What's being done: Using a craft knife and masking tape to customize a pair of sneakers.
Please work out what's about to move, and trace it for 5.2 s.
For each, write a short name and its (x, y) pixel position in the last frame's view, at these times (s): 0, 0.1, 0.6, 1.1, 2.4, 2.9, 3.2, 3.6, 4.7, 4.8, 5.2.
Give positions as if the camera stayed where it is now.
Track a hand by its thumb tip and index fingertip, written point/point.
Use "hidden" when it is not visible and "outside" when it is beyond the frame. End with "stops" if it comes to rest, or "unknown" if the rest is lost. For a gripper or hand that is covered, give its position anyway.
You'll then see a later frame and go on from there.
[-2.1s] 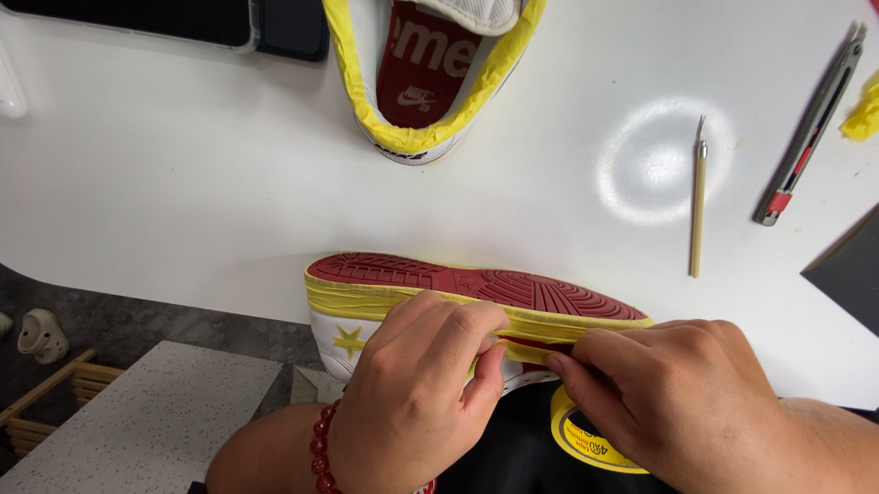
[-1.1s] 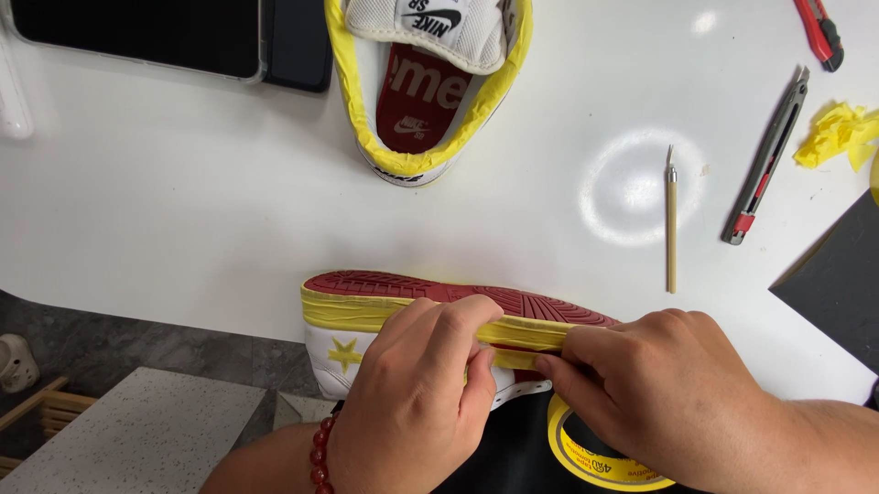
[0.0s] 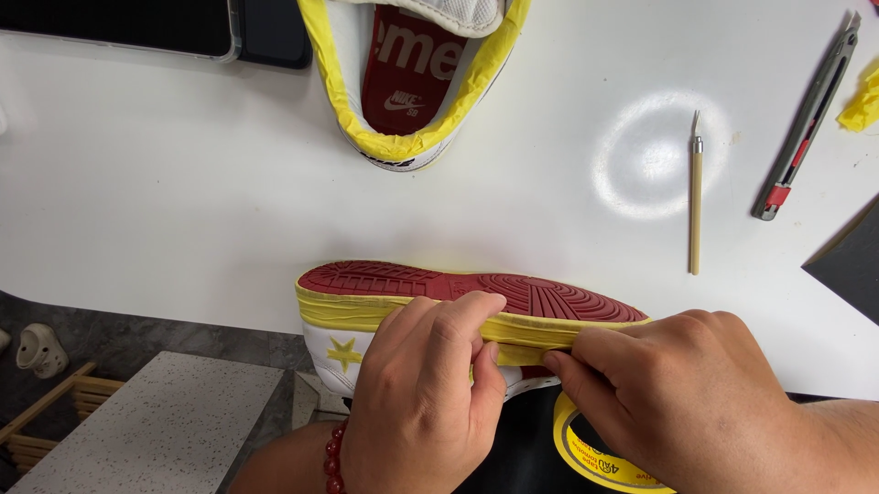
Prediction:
white and red sneaker with yellow masking tape: (467, 324) (467, 325) (464, 325) (467, 326) (488, 327) (491, 332) (488, 335) (489, 336) (483, 318) (487, 315) (498, 310)
narrow roll of yellow masking tape: (618, 439) (617, 439) (617, 441) (607, 434) (629, 433) (643, 447) (650, 429) (663, 437) (658, 402) (665, 402) (665, 393)
left hand: (492, 347)/(492, 292) (492, 347)/(492, 293) (492, 351)/(492, 295) (484, 347)/(506, 289) (504, 375)/(536, 358) (507, 380)/(554, 360) (512, 383)/(569, 364) (508, 383)/(569, 366) (529, 387)/(602, 357) (531, 385)/(612, 354) (539, 389)/(645, 357)
right hand: (561, 374)/(583, 376) (562, 374)/(586, 376) (565, 375)/(589, 383) (563, 376)/(601, 393) (615, 418)/(605, 389) (621, 394)/(612, 399) (635, 373)/(621, 383) (650, 370)/(628, 367) (644, 360)/(612, 357) (648, 361)/(615, 356) (656, 363)/(620, 351)

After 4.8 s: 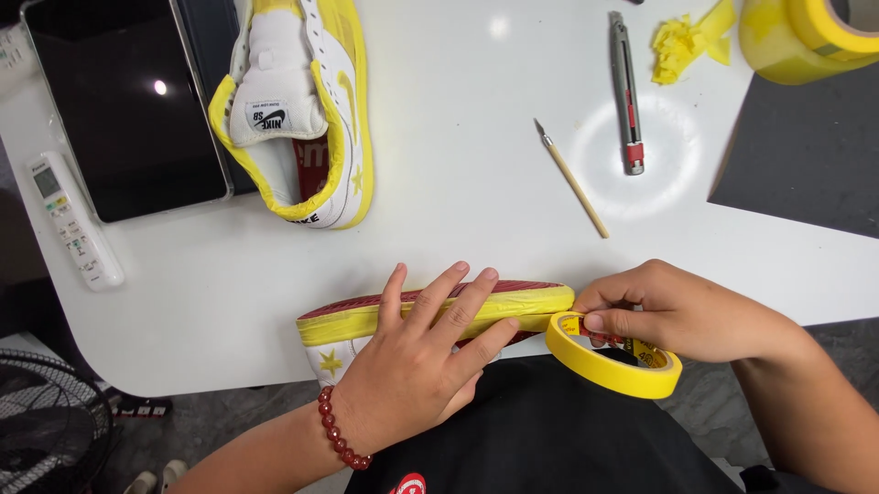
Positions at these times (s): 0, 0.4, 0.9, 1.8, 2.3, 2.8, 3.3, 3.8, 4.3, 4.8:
white and red sneaker with yellow masking tape: (429, 324) (430, 316) (427, 319) (427, 319) (427, 319) (427, 319) (420, 321) (392, 386) (376, 399) (371, 400)
narrow roll of yellow masking tape: (614, 354) (617, 347) (617, 345) (632, 367) (639, 367) (620, 362) (622, 350) (572, 432) (565, 424) (555, 419)
left hand: (472, 369)/(509, 322) (474, 370)/(530, 316) (254, 133)/(221, 85) (165, 20)/outside (167, 27)/(172, 46) (160, 80)/(168, 71) (496, 325)/(536, 260) (434, 395)/(501, 327) (411, 393)/(476, 334) (412, 399)/(466, 338)
right hand: (579, 322)/(564, 327) (591, 322)/(569, 322) (594, 317)/(583, 322) (602, 331)/(594, 336) (606, 328)/(601, 332) (597, 324)/(592, 329) (604, 314)/(592, 319) (550, 394)/(564, 393) (554, 391)/(570, 392) (538, 388)/(512, 378)

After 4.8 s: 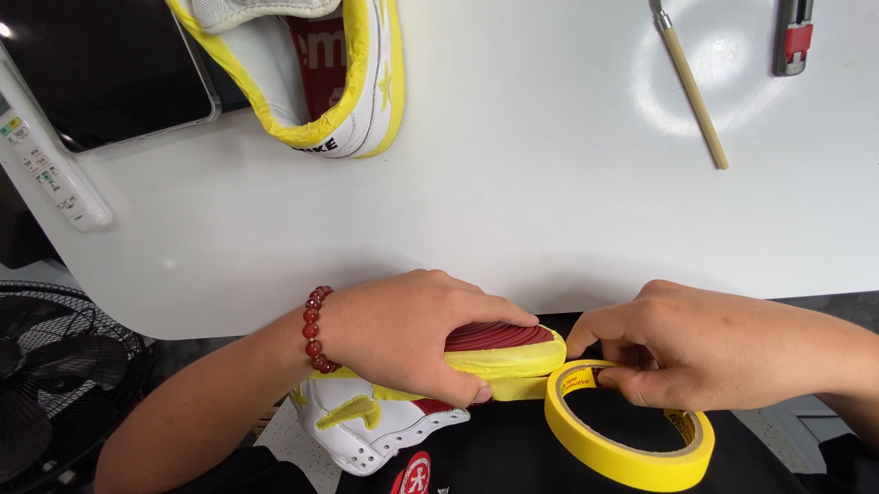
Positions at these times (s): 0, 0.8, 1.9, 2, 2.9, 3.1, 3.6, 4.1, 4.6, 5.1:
white and red sneaker with yellow masking tape: (423, 384) (419, 392) (409, 390) (405, 393) (403, 396) (404, 397) (407, 397) (412, 395) (412, 397) (425, 411)
narrow roll of yellow masking tape: (629, 423) (636, 427) (621, 355) (625, 355) (618, 392) (613, 384) (619, 380) (606, 378) (603, 384) (623, 406)
left hand: (476, 399)/(533, 330) (474, 406)/(524, 342) (500, 399)/(524, 319) (502, 400)/(522, 322) (498, 395)/(518, 329) (495, 393)/(517, 331) (494, 387)/(522, 330) (486, 401)/(518, 330) (483, 406)/(520, 335) (455, 468)/(534, 352)
right hand: (611, 388)/(578, 372) (642, 396)/(570, 384) (631, 434)/(575, 373) (632, 426)/(566, 366) (651, 403)/(560, 395) (655, 396)/(559, 385) (652, 391)/(562, 381) (644, 404)/(565, 374) (621, 423)/(549, 379) (631, 456)/(553, 410)

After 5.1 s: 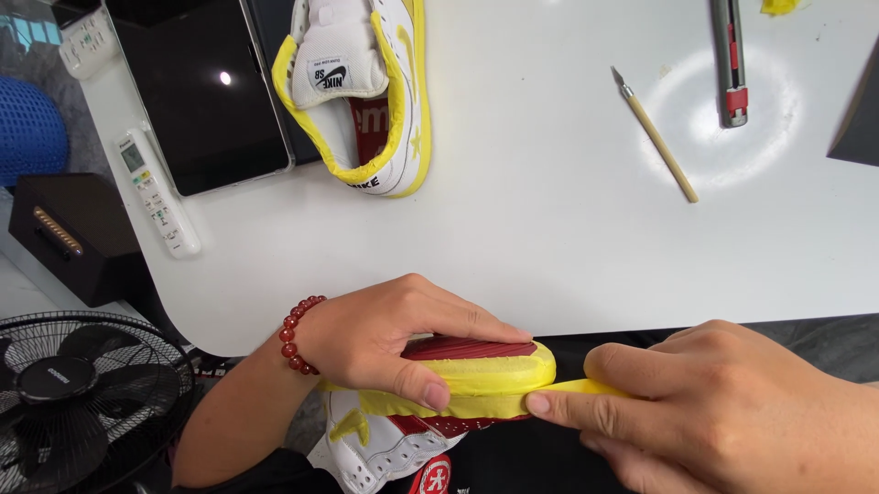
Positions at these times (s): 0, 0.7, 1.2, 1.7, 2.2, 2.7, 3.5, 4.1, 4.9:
white and red sneaker with yellow masking tape: (433, 398) (422, 445) (444, 453) outside outside outside (512, 429) (537, 404) (559, 360)
narrow roll of yellow masking tape: (602, 392) (647, 413) (664, 419) (713, 433) (666, 422) (679, 442) (624, 387) (596, 367) hidden
left hand: (443, 407)/(522, 341) (412, 492)/(533, 346) (368, 487)/(551, 348) outside/(619, 378) outside/(630, 442) (451, 475)/(616, 439) (399, 393)/(549, 364) (393, 374)/(464, 343) (513, 351)/(443, 253)
right hand: (613, 441)/(540, 393) (658, 471)/(579, 402) (649, 493)/(593, 436) outside/(593, 458) outside/(573, 430) outside/(566, 432) (631, 468)/(568, 380) (611, 456)/(541, 346) (633, 414)/(575, 315)

